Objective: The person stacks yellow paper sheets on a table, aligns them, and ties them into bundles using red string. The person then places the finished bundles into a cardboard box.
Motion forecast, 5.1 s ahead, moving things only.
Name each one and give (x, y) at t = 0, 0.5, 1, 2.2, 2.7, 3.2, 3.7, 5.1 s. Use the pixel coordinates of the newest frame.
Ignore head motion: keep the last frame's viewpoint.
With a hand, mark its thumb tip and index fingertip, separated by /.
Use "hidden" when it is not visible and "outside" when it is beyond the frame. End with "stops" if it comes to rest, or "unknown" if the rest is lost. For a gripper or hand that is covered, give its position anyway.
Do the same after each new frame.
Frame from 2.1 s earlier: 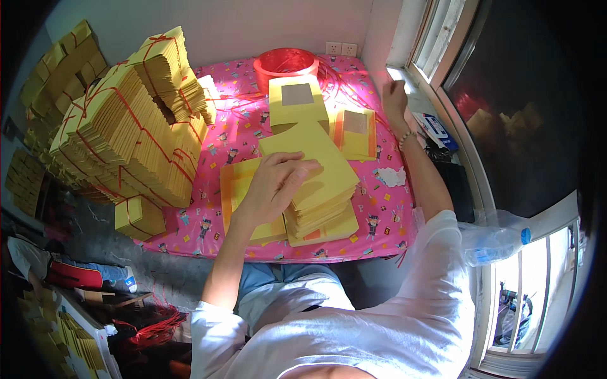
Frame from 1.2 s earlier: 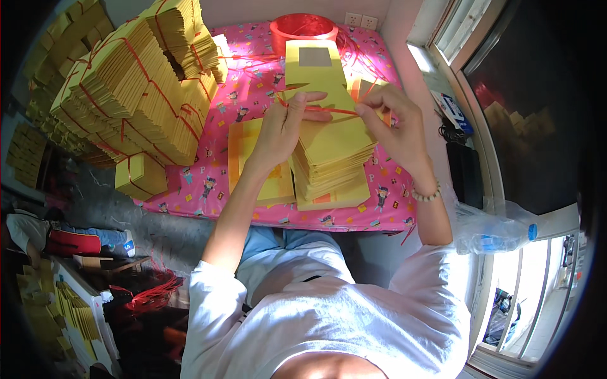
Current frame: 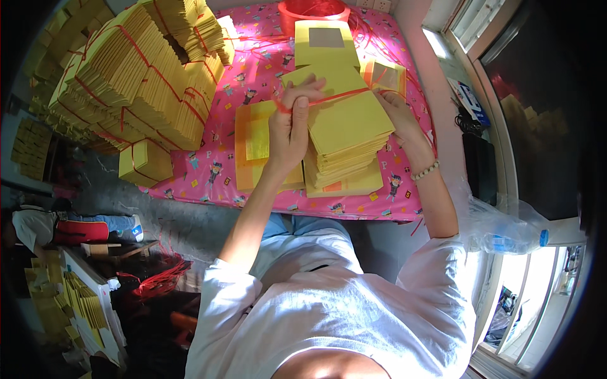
stack of folded yellow paper: (341, 121) (338, 119) (338, 119) (363, 108) (336, 115) (339, 124) (341, 127) (339, 133)
red plastic string: (340, 96) (328, 100) (328, 101) (311, 117) (294, 145) (313, 134) (315, 141) (325, 102)
left hand: (306, 97)/(322, 95) (257, 126)/(267, 112) (287, 144)/(296, 144) (291, 73)/(308, 70) (305, 134)/(329, 121) (322, 119)/(330, 113) (316, 83)/(329, 84) (332, 94)/(334, 84)
right hand: (371, 86)/(363, 98) (367, 99)/(359, 108) (365, 107)/(357, 111) (382, 71)/(370, 71) (352, 76)/(343, 79) (350, 50)/(340, 53) (330, 59)/(327, 53) (343, 160)/(351, 86)

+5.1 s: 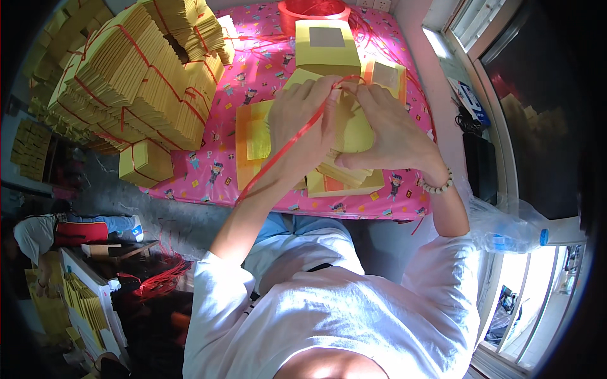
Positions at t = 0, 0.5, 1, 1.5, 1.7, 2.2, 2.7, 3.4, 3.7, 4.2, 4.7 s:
stack of folded yellow paper: (341, 133) (343, 132) (345, 131) (340, 128) (341, 127) (341, 126) (339, 127) (336, 128) (334, 129) stops
red plastic string: (327, 102) (331, 99) (334, 95) (333, 106) (332, 115) (330, 106) (329, 114) (332, 110) (332, 111) (334, 109) (328, 109)
left hand: (334, 94)/(336, 84) (327, 103)/(333, 91) (331, 103)/(332, 101) (318, 112)/(328, 108) (314, 118)/(322, 119) (316, 111)/(323, 108) (305, 119)/(312, 123) (295, 120)/(302, 129) (291, 119)/(300, 129) (257, 91)/(278, 88) (279, 103)/(288, 111)
right hand: (345, 160)/(353, 86) (344, 161)/(355, 90) (341, 93)/(335, 76) (356, 77)/(362, 81) (359, 81)/(364, 86) (356, 81)/(359, 80) (361, 81)/(360, 84) (389, 99)/(385, 98) (407, 158)/(402, 156) (387, 154)/(380, 156) (377, 163)/(381, 159)

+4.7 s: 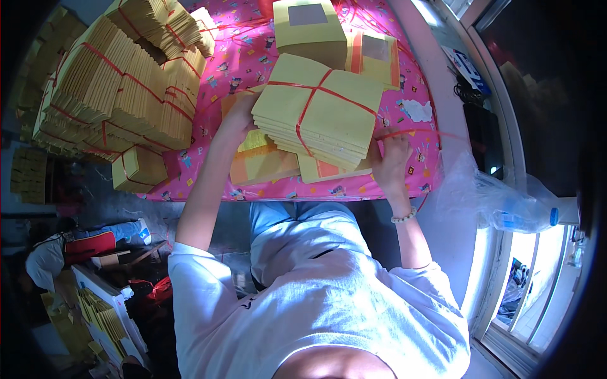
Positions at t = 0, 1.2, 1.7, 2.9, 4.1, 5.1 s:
stack of folded yellow paper: (318, 109) (327, 101) (330, 110) stops
red plastic string: (316, 89) (326, 101) (329, 108) (330, 124) (326, 118) (335, 97)
left hand: (262, 89)/(274, 96) (233, 91)/(251, 86) (250, 55)/(267, 61) (378, 64)/(383, 71) (354, 74)/(359, 69) (345, 78)/(345, 86)
right hand: (374, 141)/(377, 136) (388, 78)/(384, 70) (399, 66)/(396, 58) (370, 51)/(366, 47) (388, 63)/(406, 74) (388, 94)/(395, 104)

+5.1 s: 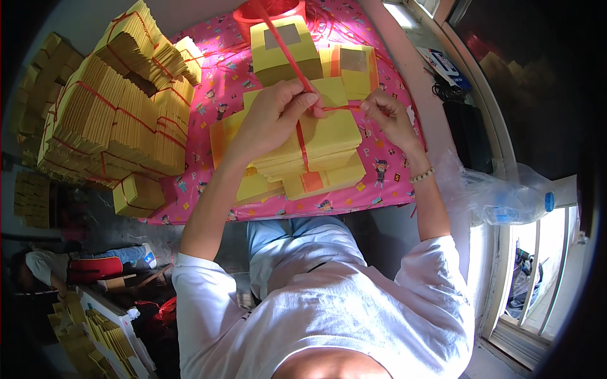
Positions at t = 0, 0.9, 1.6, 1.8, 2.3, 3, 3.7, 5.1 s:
red plastic string: (308, 116) (298, 138) (305, 138) (303, 139) (301, 136) (331, 132) (314, 132) (299, 114)
left hand: (312, 96)/(315, 104) (329, 84)/(330, 91) (338, 89)/(336, 94) (346, 95)/(341, 95) (337, 104)/(341, 97) (330, 109)/(337, 101) (333, 88)/(329, 84) (265, 159)/(235, 113)
right hand: (362, 105)/(370, 114) (366, 104)/(376, 105) (339, 80)/(353, 80) (339, 77)/(351, 76) (354, 115)/(354, 108) (346, 104)/(339, 95) (341, 91)/(333, 87) (355, 149)/(353, 95)

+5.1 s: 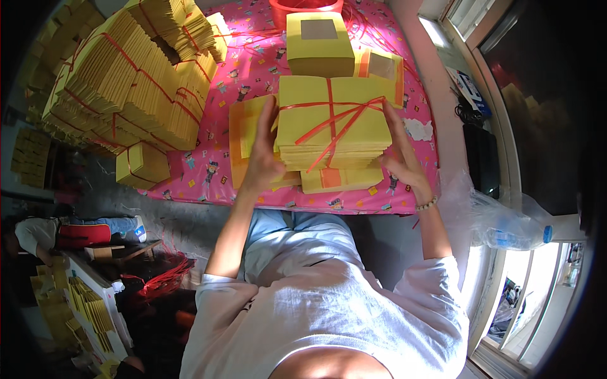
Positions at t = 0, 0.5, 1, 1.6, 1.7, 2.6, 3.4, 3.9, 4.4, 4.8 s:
left hand: (292, 147)/(267, 96) (281, 91)/(294, 89) (290, 83)/(284, 86) (299, 81)/(279, 78) (298, 80)/(282, 77) (300, 79)/(303, 78) (284, 74)/(279, 73) (288, 90)/(280, 84) (298, 100)/(284, 90) (295, 101)/(287, 93)
right hand: (378, 153)/(386, 101) (383, 117)/(381, 96) (379, 96)/(378, 84) (364, 105)/(372, 80) (364, 104)/(371, 81) (371, 75)/(360, 80) (379, 74)/(363, 71) (385, 84)/(365, 81) (380, 91)/(367, 82) (370, 97)/(359, 86)

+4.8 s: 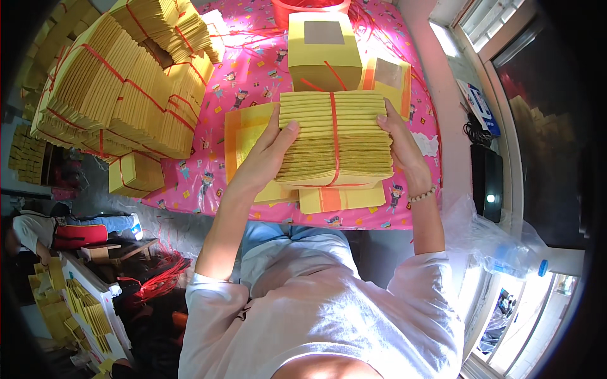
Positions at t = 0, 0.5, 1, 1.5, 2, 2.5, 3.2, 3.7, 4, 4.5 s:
stack of folded yellow paper: (335, 138) (336, 138) (336, 137) (335, 138) (335, 137) (336, 136) (341, 133) (346, 142) (344, 150) (342, 149)
red plastic string: (336, 135) (337, 133) (338, 134) (336, 133) (336, 133) (337, 132) (343, 114) (348, 129) (347, 155) (342, 146)
left hand: (295, 120)/(286, 106) (291, 120)/(283, 103) (310, 168)/(275, 133) (318, 166)/(284, 139) (320, 164)/(285, 138) (312, 160)/(273, 124) (256, 126)/(286, 104) (267, 137)/(287, 123) (308, 160)/(283, 114) (321, 196)/(277, 138)
right hand: (377, 115)/(366, 100) (387, 110)/(373, 97) (398, 142)/(389, 128) (396, 144)/(387, 128) (401, 145)/(384, 135) (403, 131)/(387, 117) (409, 129)/(396, 104) (414, 139)/(392, 123) (401, 164)/(398, 121) (394, 180)/(398, 149)

